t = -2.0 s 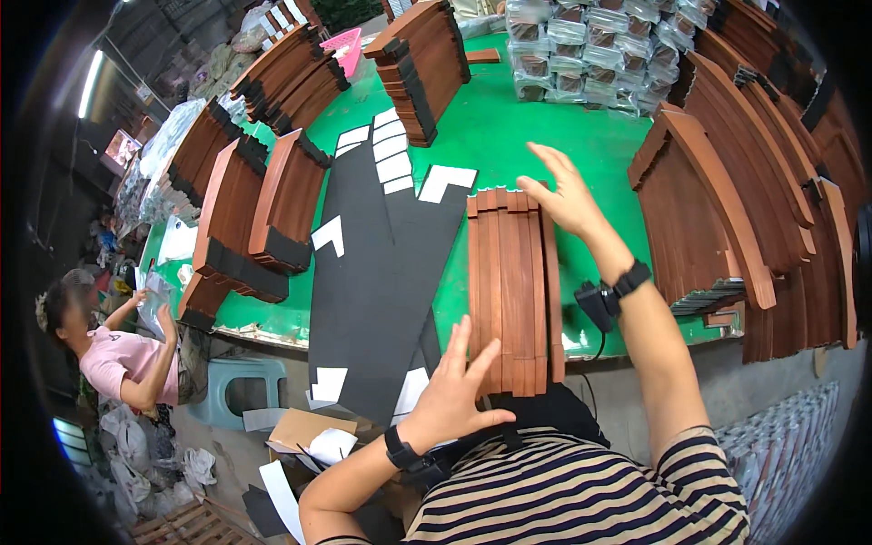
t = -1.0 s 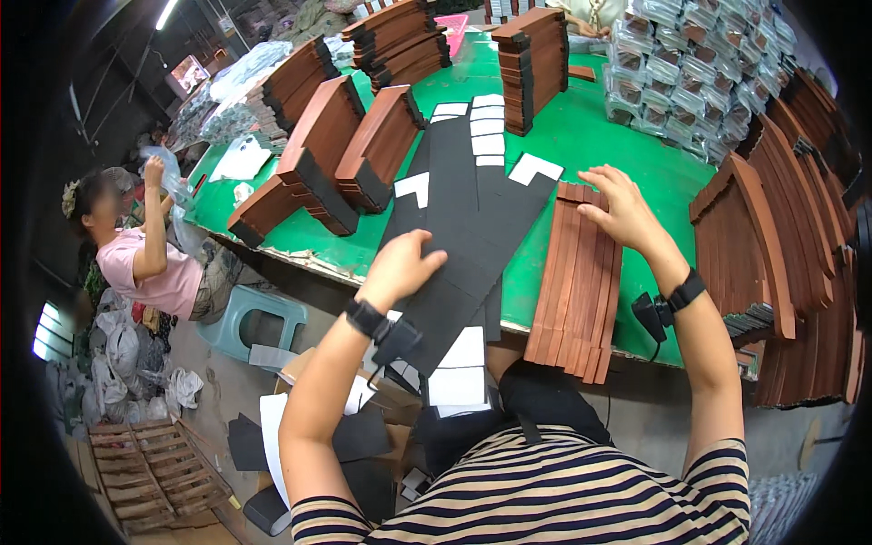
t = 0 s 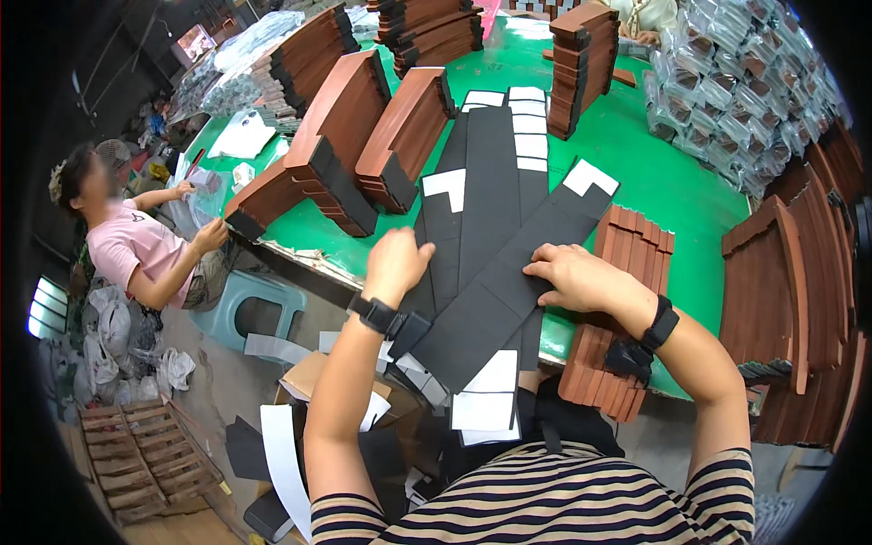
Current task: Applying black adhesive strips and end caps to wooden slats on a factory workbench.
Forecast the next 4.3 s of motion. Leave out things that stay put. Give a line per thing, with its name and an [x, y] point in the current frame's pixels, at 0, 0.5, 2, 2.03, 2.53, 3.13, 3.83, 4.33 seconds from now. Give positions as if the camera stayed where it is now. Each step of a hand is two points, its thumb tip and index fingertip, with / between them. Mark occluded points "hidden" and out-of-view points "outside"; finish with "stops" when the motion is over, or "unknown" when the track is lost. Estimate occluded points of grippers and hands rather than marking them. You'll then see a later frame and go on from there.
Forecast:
black adhesive pad sheet: [488, 211] [488, 211] [465, 192] [463, 185] [575, 196] [546, 335] [571, 350] [563, 376]
black pad sheet with wide white corner: [511, 283] [509, 277] [506, 266] [507, 265] [538, 242] [589, 204] stops
black pad sheet with white L patch: [439, 256] [445, 244] hidden hidden [456, 223] stops
small black adhesive pad: hidden hidden hidden hidden hidden hidden [646, 257] [718, 237]
left hand: [429, 249]/[408, 238] [445, 236]/[429, 230] [434, 167]/[413, 126] [430, 160]/[408, 117] [501, 356]/[530, 336] [522, 205]/[527, 193] [561, 257]/[558, 234] [601, 347]/[598, 335]
right hand: [542, 305]/[528, 271] [533, 306]/[522, 271] [531, 302]/[512, 261] [531, 302]/[514, 262] [597, 158]/[557, 140] [594, 281]/[630, 199] [620, 267]/[613, 230] [704, 245]/[709, 245]

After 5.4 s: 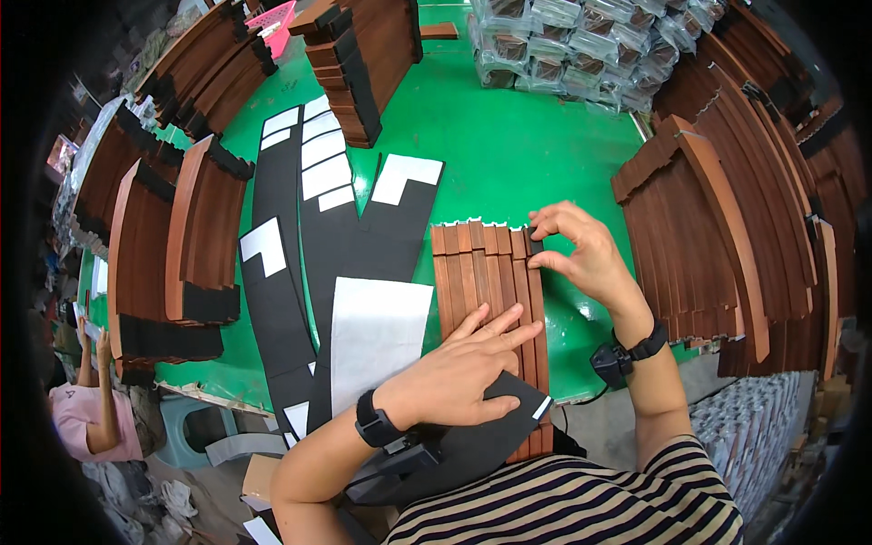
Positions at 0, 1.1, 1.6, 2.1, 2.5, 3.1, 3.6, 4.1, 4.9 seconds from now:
black adhesive pad sheet: [470, 439] [473, 439] [473, 439] [456, 416] [453, 418] [450, 422] [454, 421] [449, 419] [461, 429]
small black adhesive pad: hidden hidden hidden hidden hidden hidden [506, 326] [522, 303] [515, 331]
left hand: [511, 404]/[495, 386] [510, 405]/[494, 387] [509, 403]/[493, 387] [479, 338]/[475, 332] [460, 308]/[460, 306] [454, 311]/[456, 313] [456, 309]/[462, 309] [455, 317]/[472, 300] [499, 336]/[501, 326]
right hand: [532, 263]/[542, 236] [533, 261]/[536, 241] [537, 257]/[533, 239] [534, 262]/[531, 235] [505, 349]/[510, 304] [496, 355]/[505, 316] [499, 348]/[492, 325] [521, 308]/[520, 289] [521, 341]/[508, 314]

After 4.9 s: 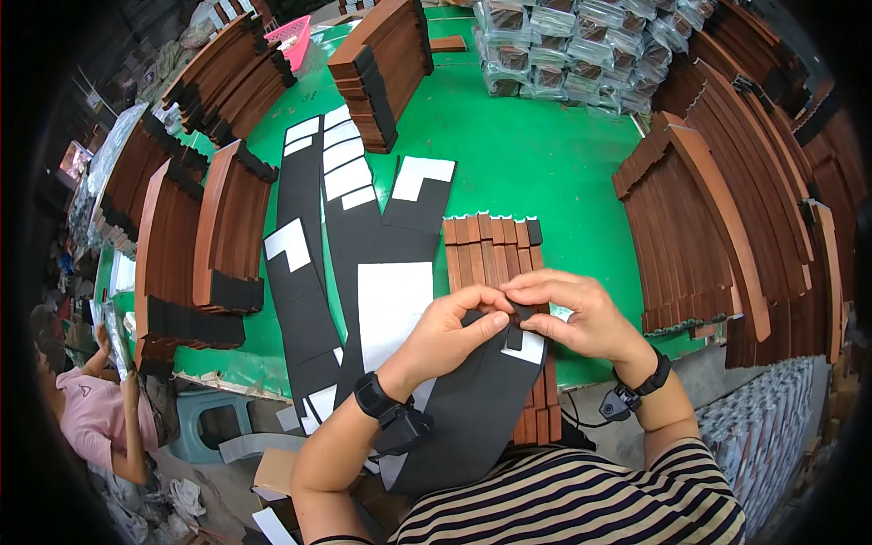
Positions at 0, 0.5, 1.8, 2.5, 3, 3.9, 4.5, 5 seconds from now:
black adhesive pad sheet: [470, 409] [477, 412] hidden [479, 409] [480, 405] [453, 400] [469, 401] [473, 397]
small black adhesive pad: [519, 311] [528, 237] stops
small black adhesive pad: hidden hidden hidden hidden hidden [513, 280] [523, 239] [511, 233]
left hand: [505, 319]/[508, 311] [524, 338]/[529, 308] unknown
right hand: [526, 324]/[513, 296] [529, 251]/[527, 219] [531, 253]/[530, 232] [526, 255]/[529, 231] [526, 251]/[530, 231] [522, 280]/[520, 275] [520, 263]/[529, 227] [515, 251]/[522, 230]

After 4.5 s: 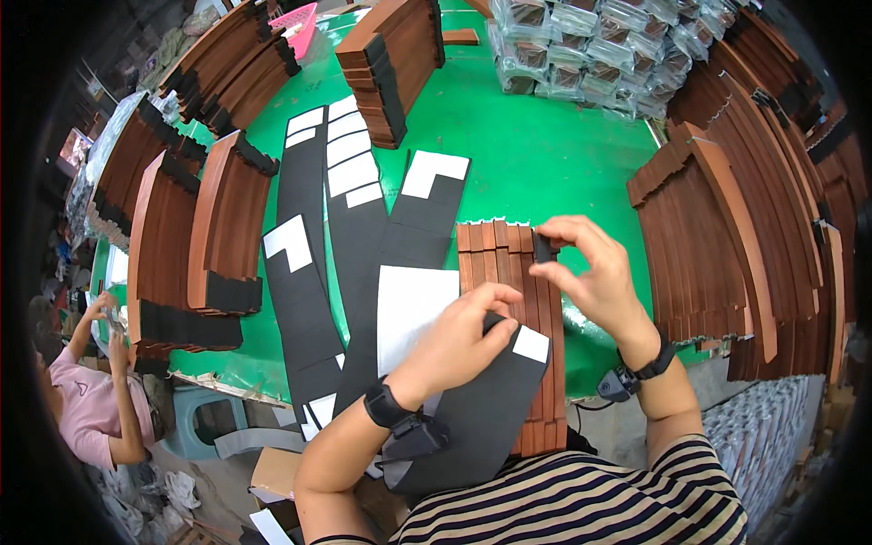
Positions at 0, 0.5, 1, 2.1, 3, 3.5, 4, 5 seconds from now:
small black adhesive pad: [541, 248] [527, 240] stops
small black adhesive pad: hidden hidden hidden hidden hidden hidden [493, 330] [520, 291]
left hand: [510, 323]/[513, 296] [516, 329]/[531, 301] [517, 331]/[531, 309] [517, 333]/[527, 319] [510, 325]/[519, 308] [467, 291]/[466, 277] [467, 307]/[465, 286] [476, 308]/[481, 290]
right hand: [535, 272]/[547, 234] [529, 257]/[537, 236] [529, 257]/[539, 237] [530, 259]/[536, 238] [539, 261]/[536, 238] [489, 345]/[500, 297] [492, 365]/[493, 315] [521, 307]/[517, 268]

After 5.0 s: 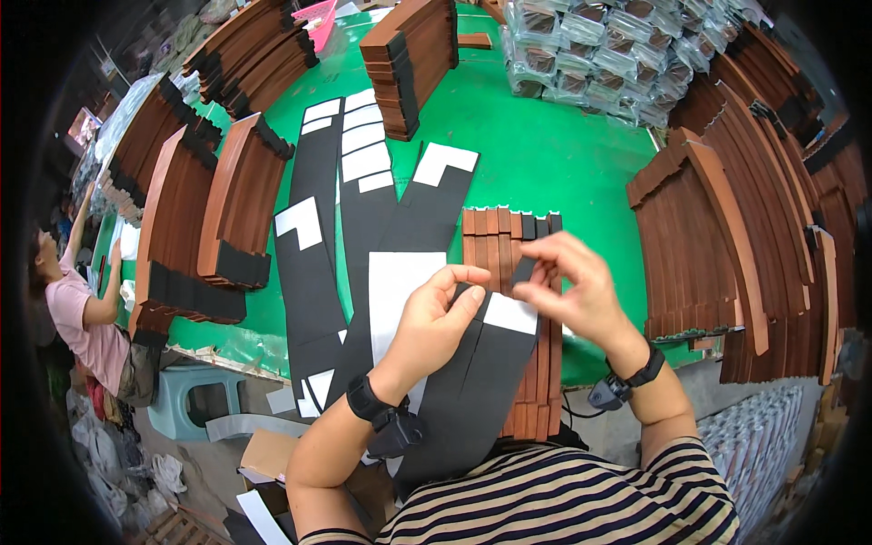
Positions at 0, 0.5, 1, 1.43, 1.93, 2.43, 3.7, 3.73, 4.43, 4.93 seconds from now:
black adhesive pad sheet: [470, 388] [479, 395] [482, 396] [481, 396] [481, 396] [470, 389] [470, 385] [470, 384] [479, 375] [482, 372]
small black adhesive pad: [522, 271] [525, 226] stops
left hand: [479, 289]/[485, 274] [499, 321]/[514, 294] [501, 323]/[517, 292] [501, 323]/[516, 295] [502, 323]/[518, 293] [495, 307]/[503, 270] [480, 302]/[481, 268] [485, 302]/[487, 270] [493, 301]/[502, 273] [494, 301]/[506, 262]
right hand: [521, 291]/[520, 253] [529, 241]/[523, 203] [530, 242]/[520, 211] [527, 243]/[520, 212] [525, 244]/[523, 210] [527, 244]/[527, 220] [535, 278]/[529, 253] [533, 272]/[529, 249] [516, 277]/[519, 265] [520, 287]/[510, 252]

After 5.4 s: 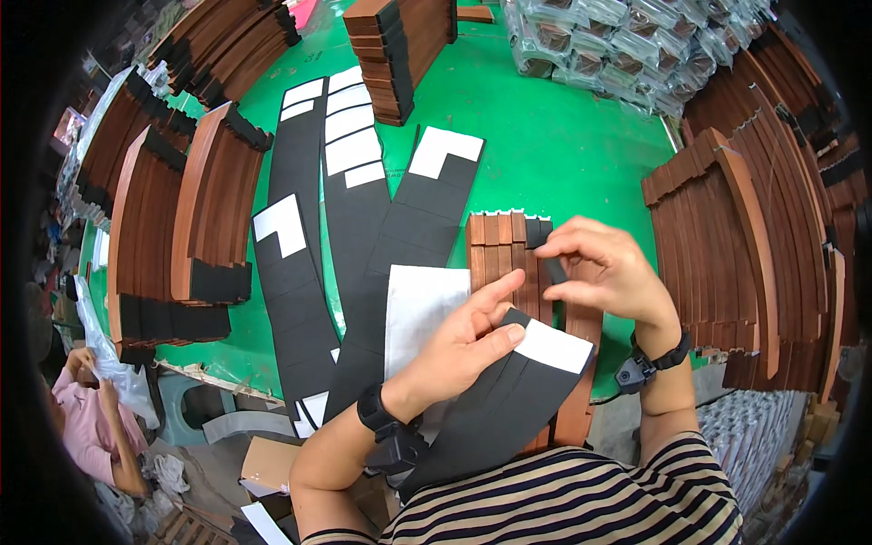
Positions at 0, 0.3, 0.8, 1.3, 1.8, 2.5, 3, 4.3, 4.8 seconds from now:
black adhesive pad sheet: [501, 402] [494, 406] [493, 404] [492, 402] [494, 403] [496, 402] [492, 405] [491, 405] [470, 392]
small black adhesive pad: [555, 270] [534, 240] [525, 230] [520, 228] [521, 228] [522, 228] [522, 231] [521, 227] [529, 235]
left hand: [519, 327]/[527, 282] [523, 328]/[529, 301] [516, 329]/[528, 307] [515, 327]/[528, 305] [516, 328]/[527, 305] [516, 326]/[529, 304] [516, 324]/[526, 305] [517, 324]/[527, 307] [463, 292]/[444, 242]
right hand: [546, 298]/[545, 253] [524, 265]/[533, 218] [515, 254]/[530, 212] [512, 253]/[523, 211] unknown

